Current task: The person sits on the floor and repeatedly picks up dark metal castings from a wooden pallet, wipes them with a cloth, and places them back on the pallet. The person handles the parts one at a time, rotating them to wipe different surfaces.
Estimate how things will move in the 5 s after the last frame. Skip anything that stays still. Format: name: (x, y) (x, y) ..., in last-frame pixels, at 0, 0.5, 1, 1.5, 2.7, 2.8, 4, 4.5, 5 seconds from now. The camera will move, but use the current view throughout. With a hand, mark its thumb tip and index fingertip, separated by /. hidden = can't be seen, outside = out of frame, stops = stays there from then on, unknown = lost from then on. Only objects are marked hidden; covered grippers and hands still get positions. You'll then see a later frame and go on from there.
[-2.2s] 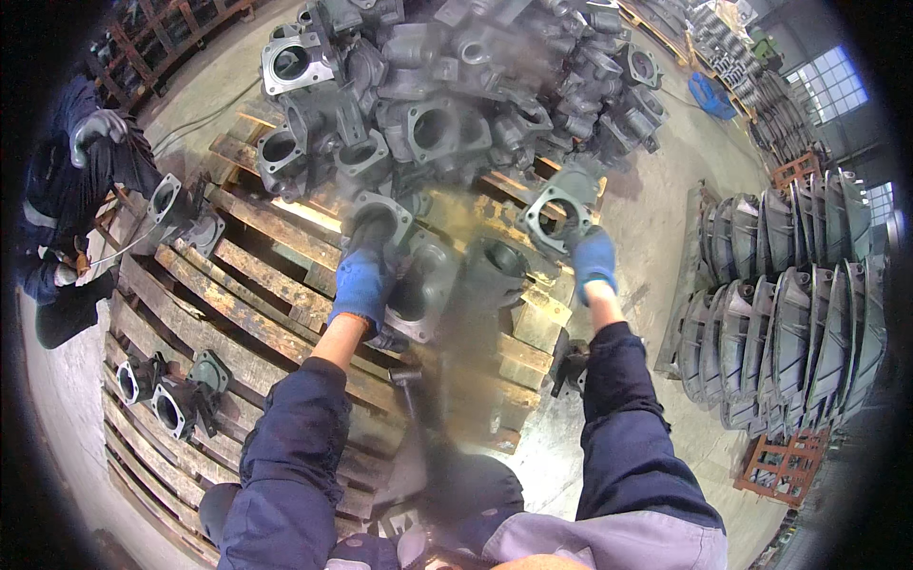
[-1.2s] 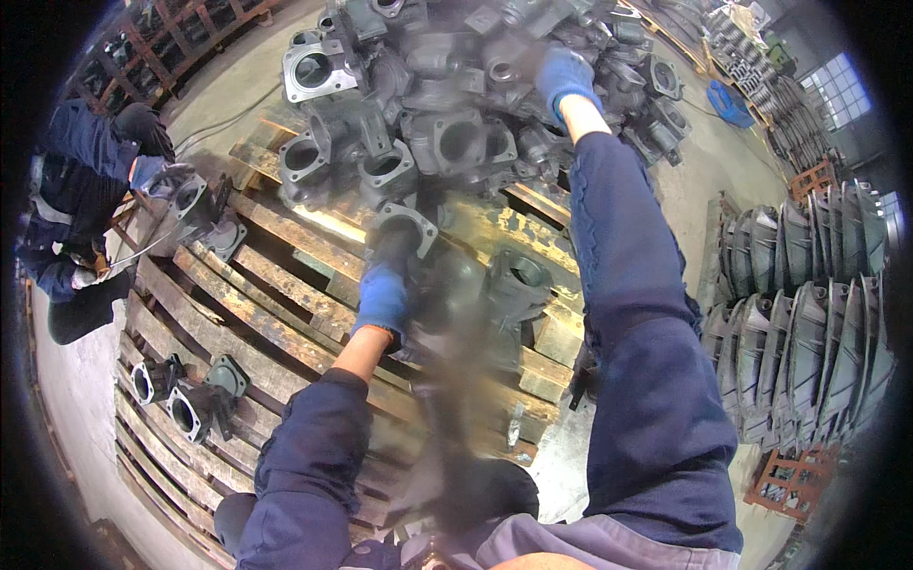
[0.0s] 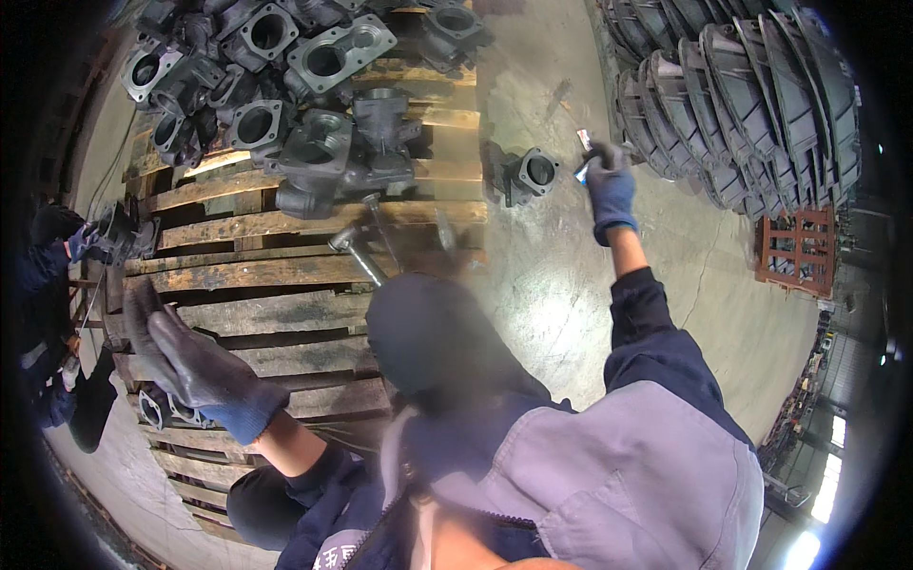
dark metal casting with square flange: (522, 174) (519, 188) (543, 304) (541, 279) (316, 379) (320, 373) (273, 359) (267, 401) (267, 439)
left hand: (151, 323)/(134, 289) (244, 376)/(223, 354) (247, 375)/(238, 351) (384, 427)/(352, 384) (324, 400)/(320, 397) (328, 399)/(320, 395) (261, 403)/(265, 384) (250, 410)/(248, 370) (277, 406)/(258, 376)
right hand: (593, 153)/(590, 139) (520, 201)/(524, 200) (558, 291)/(554, 291) (616, 240)/(596, 201) (306, 358)/(307, 344) (298, 333)/(300, 320) (303, 304)/(295, 285) (256, 362)/(273, 336) (256, 432)/(223, 431)

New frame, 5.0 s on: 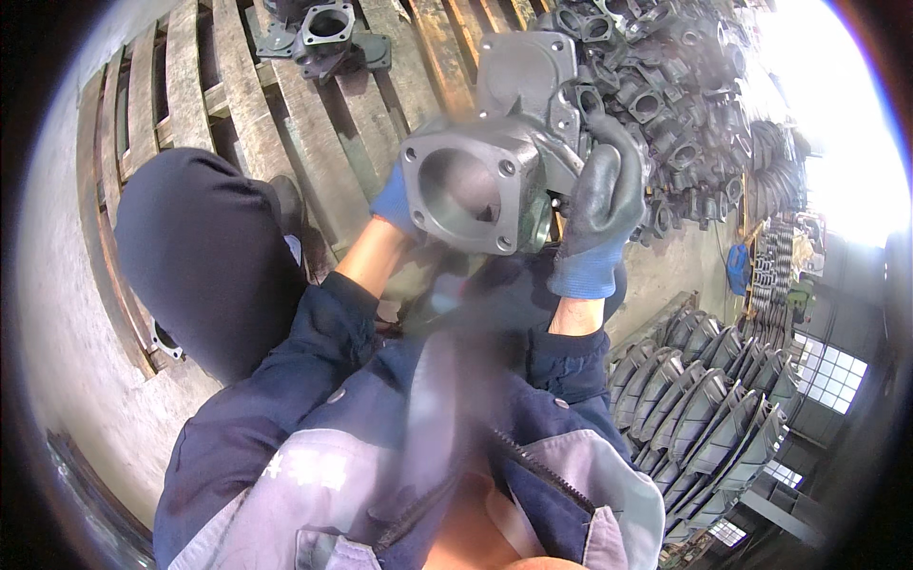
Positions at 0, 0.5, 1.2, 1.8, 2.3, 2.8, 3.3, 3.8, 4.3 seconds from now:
dark metal casting with square flange: (492, 150) (506, 158) (531, 158) (538, 160) (520, 154) (515, 159) (529, 162) (506, 138) (461, 141)
left hand: (456, 153)/(466, 130) (462, 164)/(464, 157) (463, 140)/(460, 134) (476, 128)/(480, 127) (452, 120)/(470, 127) (451, 135)/(466, 140) (453, 141)/(470, 147) (404, 106)/(452, 143) (389, 120)/(438, 123)
right hand: (577, 158)/(601, 134) (591, 159)/(589, 161) (572, 180)/(604, 162) (526, 183)/(546, 152) (540, 166)/(568, 141) (587, 154)/(567, 157) (591, 160)/(575, 154) (567, 157)/(569, 155) (485, 178)/(503, 149)

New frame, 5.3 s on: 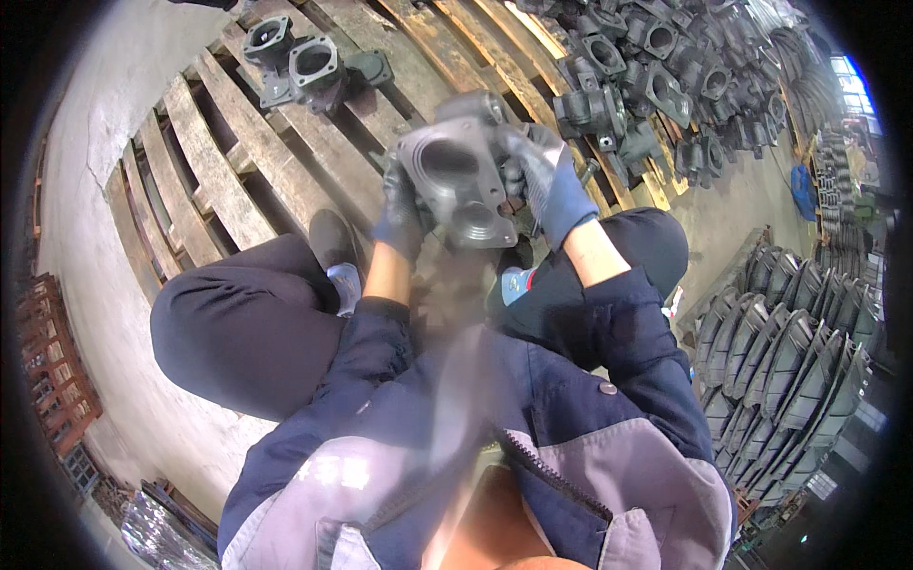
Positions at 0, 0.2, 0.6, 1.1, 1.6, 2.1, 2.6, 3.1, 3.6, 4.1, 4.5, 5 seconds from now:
dark metal casting with square flange: (459, 168) (462, 182) (450, 204) (429, 187) (416, 187) (446, 183) (460, 185) (469, 179) (482, 178) (471, 184) (475, 183) (483, 180)
steel hammer: hidden (545, 175) (545, 175) (545, 175) (545, 175) (545, 175) (545, 175) (546, 179) (550, 158) (471, 176) (470, 175) (487, 157)
left hand: (385, 152)/(427, 150) (383, 151)/(418, 150) (397, 159)/(399, 170) (396, 163)/(384, 164) (371, 158)/(376, 165) (402, 174)/(420, 179) (417, 184)/(412, 176) (431, 160)/(430, 159) (440, 144)/(443, 152) (432, 152)/(438, 156) (436, 161)/(438, 150) (444, 167)/(442, 153)
right hand: (500, 137)/(502, 144) (495, 167)/(503, 165) (483, 185)/(480, 195) (457, 178)/(452, 180) (438, 185)/(441, 174) (448, 149)/(462, 158) (527, 161)/(531, 169) (552, 187)/(557, 188) (563, 162)/(547, 161) (501, 194)/(496, 201) (504, 187)/(506, 202) (509, 178)/(499, 198)

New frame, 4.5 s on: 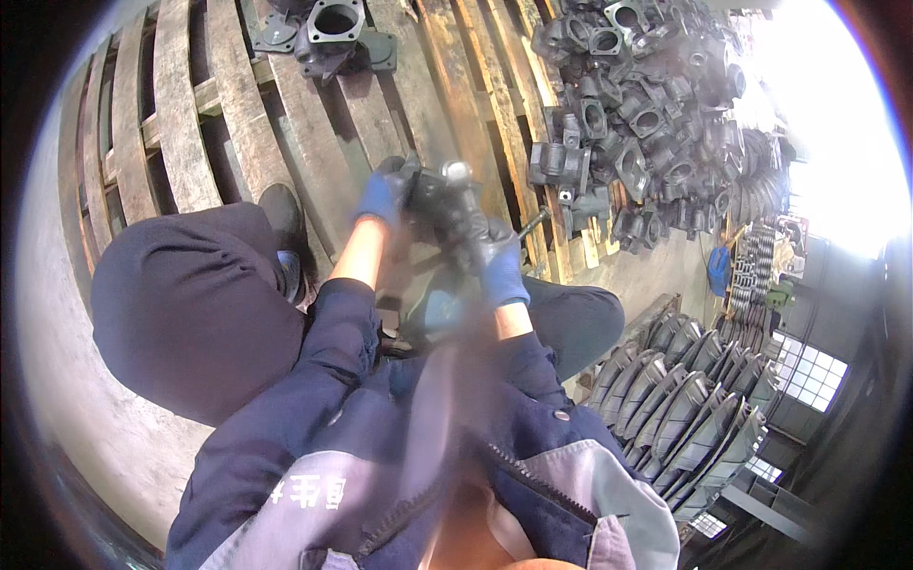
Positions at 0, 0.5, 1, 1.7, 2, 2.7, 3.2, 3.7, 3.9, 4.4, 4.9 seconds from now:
dark metal casting with square flange: (435, 199) (442, 198) (441, 198) (437, 194) (438, 199) (440, 198) (431, 198) (436, 201) (428, 198) (422, 196) (422, 79)
steel hammer: (465, 202) (496, 194) (461, 200) (550, 154) (510, 126) (503, 130) (480, 125) (520, 208) (505, 215) stops
left hand: (406, 167)/(409, 156) (409, 175)/(410, 160) (413, 189)/(407, 158) (405, 163)/(401, 163) (402, 165)/(399, 166) (404, 174)/(411, 172) (404, 158)/(407, 169) (406, 200)/(400, 163) (386, 192)/(390, 162) (381, 186)/(381, 173) (361, 148)/(369, 145)
right hand: (475, 217)/(470, 230) (488, 211)/(470, 226) (470, 218)/(459, 219) (524, 150)/(521, 144) (464, 122)/(470, 115) (454, 137)/(448, 133) (467, 121)/(466, 121) (511, 210)/(512, 208) (493, 222)/(492, 224) (441, 204)/(458, 201) (433, 58)/(440, 56)

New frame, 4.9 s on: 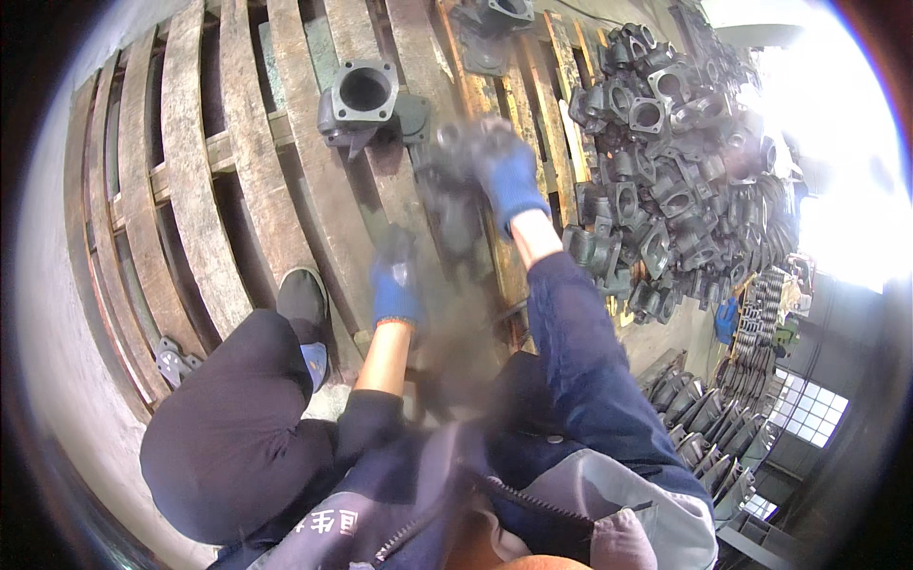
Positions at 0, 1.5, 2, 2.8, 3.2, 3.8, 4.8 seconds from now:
dark metal casting with square flange: (459, 164) (448, 70) stops
dark metal casting with square flange: (592, 252) (559, 259) (441, 287) (427, 284) (486, 278) (526, 307) (528, 322)
left hand: (390, 235)/(398, 225) (503, 261)/(484, 244) (455, 283)/(442, 274) (384, 296)/(379, 279) (439, 263)/(437, 267) (466, 276)/(460, 289) (490, 285)/(473, 301)
right hand: (471, 138)/(478, 133) (569, 243)/(563, 233) (478, 326)/(475, 316) (456, 281)/(452, 279) (523, 266)/(511, 259) (578, 288)/(563, 287) (582, 298)/(568, 305)

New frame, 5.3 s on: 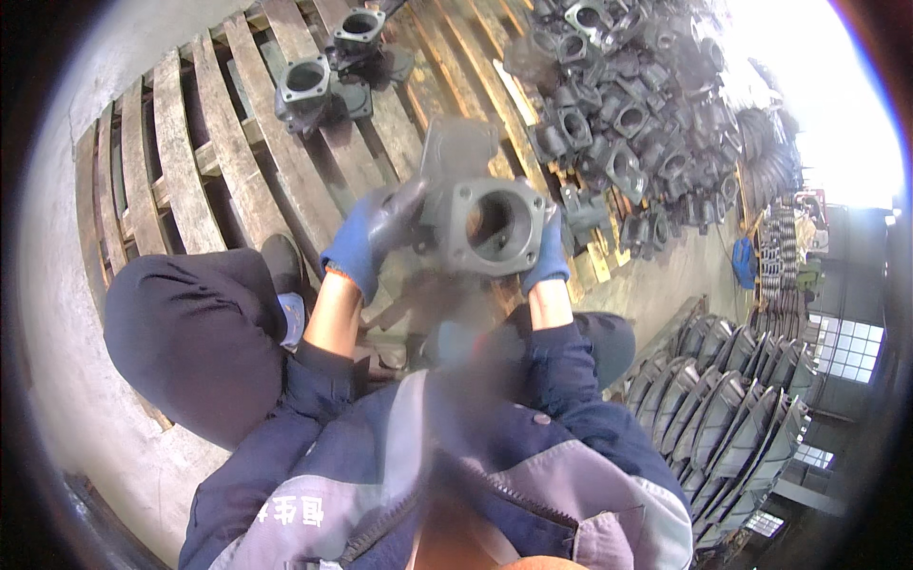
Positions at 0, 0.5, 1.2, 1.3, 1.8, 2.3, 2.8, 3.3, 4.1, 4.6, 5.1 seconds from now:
dark metal casting with square flange: (478, 202) (471, 204) (473, 206) (471, 206) (481, 211) (497, 202) (465, 213) (503, 200) (491, 187) (457, 180) (408, 190)
left hand: (422, 179)/(424, 205) (409, 193)/(420, 199) (417, 225)/(427, 207) (417, 217)/(427, 202) (429, 211)/(433, 215) (429, 209)/(427, 198) (421, 224)/(410, 200) (430, 188)/(431, 188) (380, 172)/(433, 186) (378, 174)/(416, 197) (383, 194)/(394, 175)
right hand: (537, 190)/(516, 183) (535, 178)/(510, 190) (537, 178)/(522, 203) (534, 179)/(521, 205) (537, 190)/(531, 194) (548, 176)/(543, 188) (530, 189)/(533, 190) (547, 178)/(543, 186) (575, 185)/(537, 172) (509, 198)/(513, 186) (443, 226)/(463, 187)

